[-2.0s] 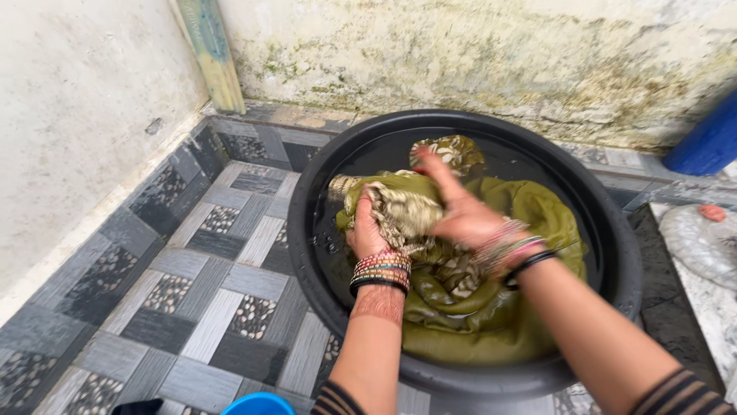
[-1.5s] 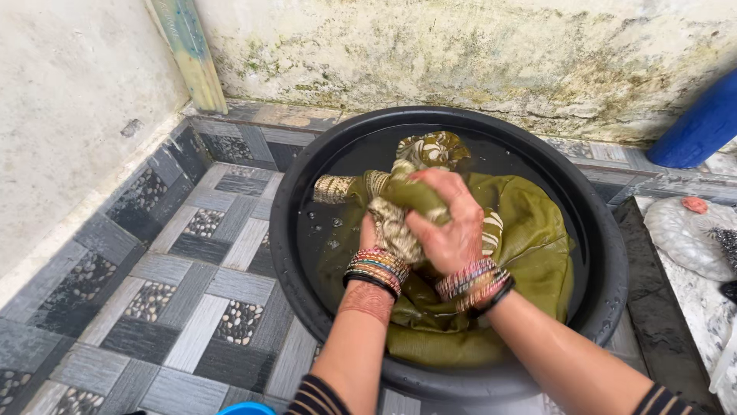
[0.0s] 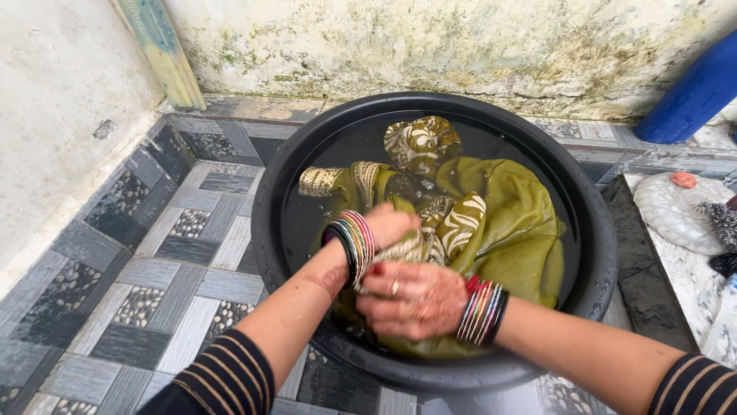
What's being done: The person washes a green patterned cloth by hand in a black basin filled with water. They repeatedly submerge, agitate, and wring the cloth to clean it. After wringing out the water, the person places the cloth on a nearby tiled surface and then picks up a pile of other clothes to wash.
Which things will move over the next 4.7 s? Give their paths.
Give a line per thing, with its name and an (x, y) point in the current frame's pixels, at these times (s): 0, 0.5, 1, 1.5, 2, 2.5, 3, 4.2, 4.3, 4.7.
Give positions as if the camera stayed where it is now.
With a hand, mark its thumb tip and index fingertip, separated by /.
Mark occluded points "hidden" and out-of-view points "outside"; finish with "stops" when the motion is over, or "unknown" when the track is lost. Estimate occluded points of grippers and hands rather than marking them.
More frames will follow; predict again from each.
green cloth with wide beige embroidery: (397, 248) (433, 216) (699, 172) outside outside outside outside outside stops
left hand: (417, 220)/(401, 218) (352, 179)/(379, 176) (529, 211)/(528, 180) outside outside outside outside outside outside (642, 237)/(664, 245)
right hand: (391, 324)/(374, 318) (433, 244)/(474, 128) (691, 174)/(610, 154) outside outside outside outside outside outside (669, 282)/(687, 262)

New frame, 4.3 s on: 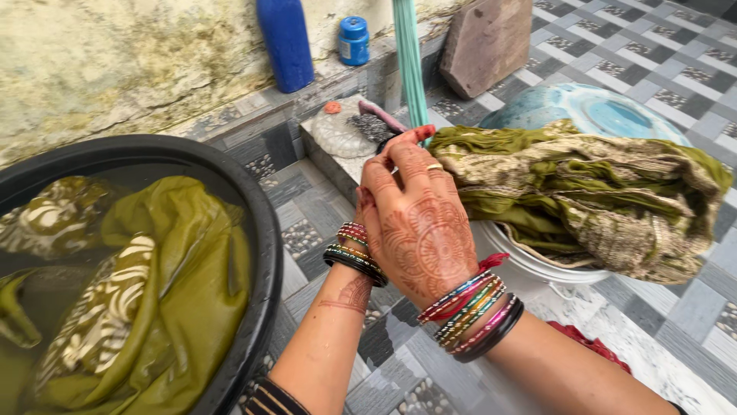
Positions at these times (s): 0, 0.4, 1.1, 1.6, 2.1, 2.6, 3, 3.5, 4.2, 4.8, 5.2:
plain olive green garment with beige cuffs: (173, 282) (173, 282) (184, 285) (160, 318) (144, 325) (141, 333) (119, 340) (132, 331) (73, 349) outside outside
olive cloth with white floral print: (55, 217) (55, 217) (55, 217) (55, 217) outside outside outside stops
left hand: (409, 164)/(426, 146) (277, 183)/(293, 179) (82, 344)/(29, 344) (71, 327)/outside (84, 296)/(60, 319) outside/(33, 316) outside/(48, 264) (27, 325)/outside outside outside/(18, 311) (20, 288)/(65, 263)
right hand: (365, 198)/(369, 171) (248, 230)/(252, 205) (111, 334)/(107, 292) (133, 272)/(130, 277) (99, 238)/(88, 193) (128, 298)/(153, 278) (69, 268)/(77, 269) (120, 237)/(126, 237) (27, 265)/(15, 253) outside outside

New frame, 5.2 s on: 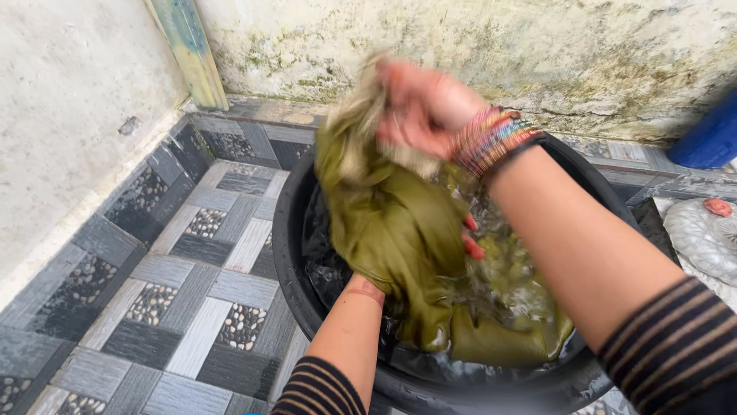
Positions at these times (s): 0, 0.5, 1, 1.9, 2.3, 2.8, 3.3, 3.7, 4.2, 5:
plain olive green garment with beige cuffs: (403, 231) (374, 237) (411, 254) (464, 210) (450, 222) (433, 245) (438, 256) (445, 240) (440, 193) (410, 239)
left hand: (433, 197)/(457, 199) (369, 165)/(384, 151) (381, 198)/(393, 199) (419, 181)/(452, 195) (436, 271)/(413, 245) (413, 231)/(394, 214) (402, 226)/(384, 184) (408, 259)/(400, 250) (376, 171)/(376, 157) (418, 254)/(403, 211)
right hand: (385, 65)/(377, 79) (380, 311)/(403, 204) (413, 288)/(420, 269) (494, 86)/(465, 93) (424, 228)/(450, 219) (414, 216)/(437, 226) (419, 243)/(393, 184) (403, 262)/(407, 249) (466, 72)/(445, 49) (449, 232)/(436, 218)

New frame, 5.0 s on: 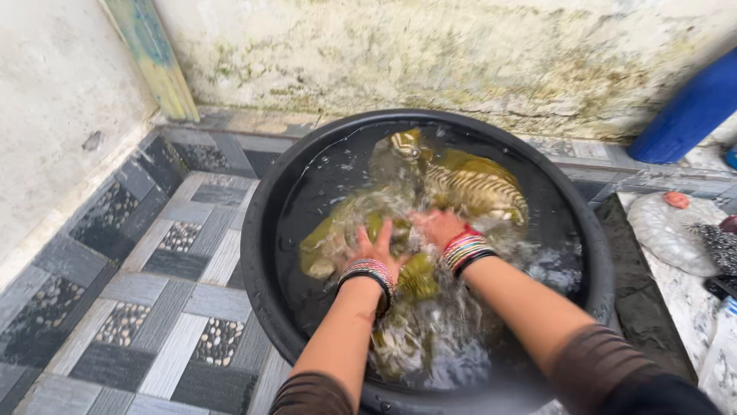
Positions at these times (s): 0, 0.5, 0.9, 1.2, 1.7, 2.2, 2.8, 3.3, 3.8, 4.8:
plain olive green garment with beige cuffs: (397, 248) (422, 253) (409, 154) (400, 214) (387, 260) (427, 168) (392, 234) (417, 251) (421, 238) (432, 208)
left hand: (405, 261)/(389, 220) (374, 248)/(368, 234) (412, 213)/(343, 157) (394, 246)/(345, 202) (400, 280)/(380, 267) (451, 245)/(376, 171) (423, 284)/(405, 230) (402, 275)/(392, 241) (428, 218)/(371, 170) (443, 269)/(387, 197)
right hand: (435, 239)/(422, 225) (436, 245)/(420, 222) (460, 25)/(457, 10) (404, 146)/(394, 106) (428, 275)/(403, 253) (468, 110)/(467, 8) (461, 246)/(435, 223) (452, 227)/(432, 218) unknown

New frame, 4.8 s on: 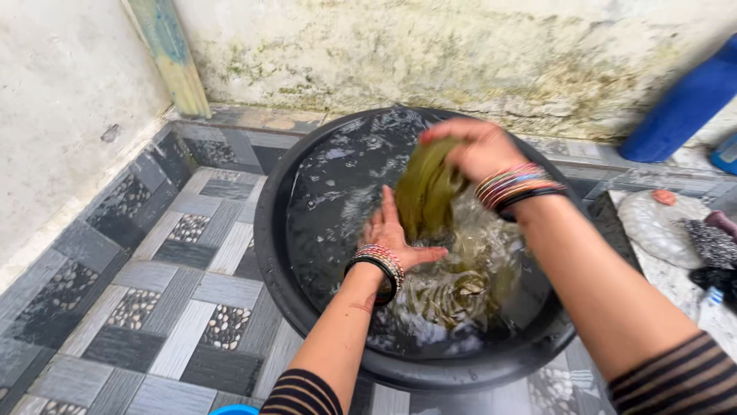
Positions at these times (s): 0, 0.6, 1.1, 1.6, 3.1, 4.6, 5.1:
plain olive green garment with beige cuffs: (428, 202) (432, 153) (359, 206) (391, 266) (380, 207) (467, 210) (468, 212)
left hand: (440, 262)/(385, 192) (390, 199)/(389, 185) (297, 208)/(328, 179) (407, 265)/(379, 233) (378, 178)/(378, 181) (480, 269)/(432, 185) (479, 258)/(447, 198)
right hand: (455, 165)/(428, 142) (492, 108)/(480, 73) (410, 195)/(393, 215) (436, 255)/(442, 249) (392, 259)/(392, 225) (488, 168)/(476, 165) (510, 151)/(478, 164)

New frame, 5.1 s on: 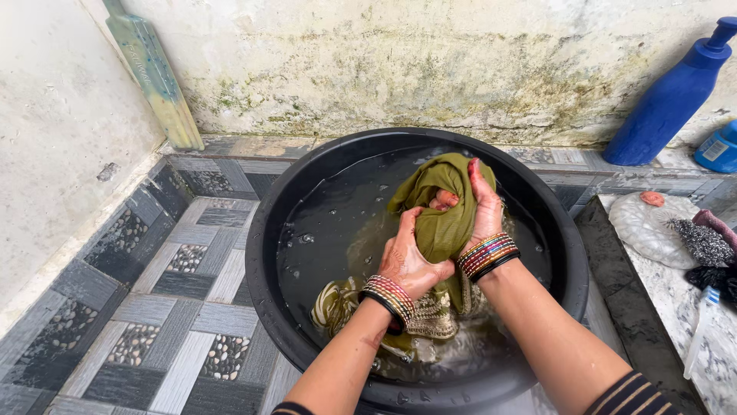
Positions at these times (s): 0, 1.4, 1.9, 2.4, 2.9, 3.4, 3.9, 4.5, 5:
plain olive green garment with beige cuffs: (443, 219) (472, 199) (437, 233) (430, 243) (441, 228) (670, 229) outside outside outside
left hand: (456, 265)/(424, 207) (456, 261)/(438, 213) (347, 193)/(391, 187) (360, 212)/(384, 207) (370, 199)/(415, 195) (558, 192)/(619, 184) outside outside outside
right hand: (480, 158)/(450, 172) (554, 108)/(494, 137) (504, 134)/(462, 161) (439, 174)/(429, 186) (465, 160)/(444, 155) outside/(732, 120) unknown

